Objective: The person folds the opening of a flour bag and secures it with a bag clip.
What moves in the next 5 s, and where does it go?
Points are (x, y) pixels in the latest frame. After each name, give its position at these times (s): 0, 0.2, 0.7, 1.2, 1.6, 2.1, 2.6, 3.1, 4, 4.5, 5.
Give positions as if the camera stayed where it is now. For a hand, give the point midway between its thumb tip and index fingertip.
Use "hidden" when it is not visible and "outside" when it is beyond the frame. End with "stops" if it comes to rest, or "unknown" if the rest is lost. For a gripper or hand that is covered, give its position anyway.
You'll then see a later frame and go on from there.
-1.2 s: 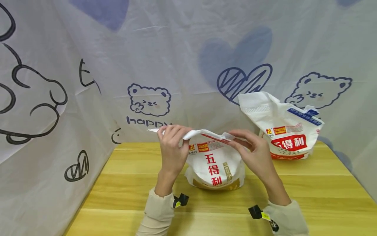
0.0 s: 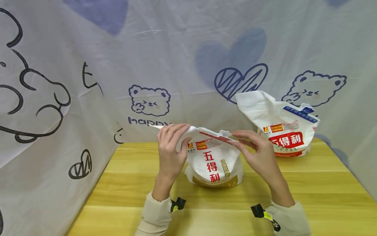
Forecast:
left hand: (189, 131) (187, 133) (183, 135) (194, 144) (202, 156) (205, 168) (206, 170) (205, 171) (206, 171) (208, 168) (209, 167)
right hand: (230, 139) (231, 140) (233, 143) (230, 151) (228, 158) (222, 164) (221, 169) (220, 171) (220, 170) (221, 168) (223, 166)

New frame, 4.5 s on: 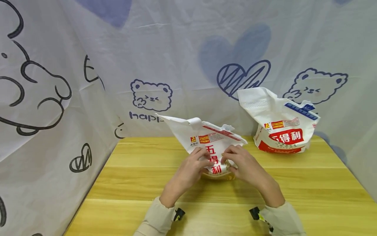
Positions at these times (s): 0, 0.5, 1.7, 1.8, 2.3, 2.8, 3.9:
white and gold flour bag with red clip: (213, 150) (214, 148) (219, 138) (219, 137) (220, 132) (220, 129) (220, 127)
left hand: (209, 164) (210, 163) (215, 152) (215, 151) (216, 146) (217, 143) (218, 140)
right hand: (222, 164) (224, 162) (229, 152) (229, 151) (230, 146) (230, 143) (231, 140)

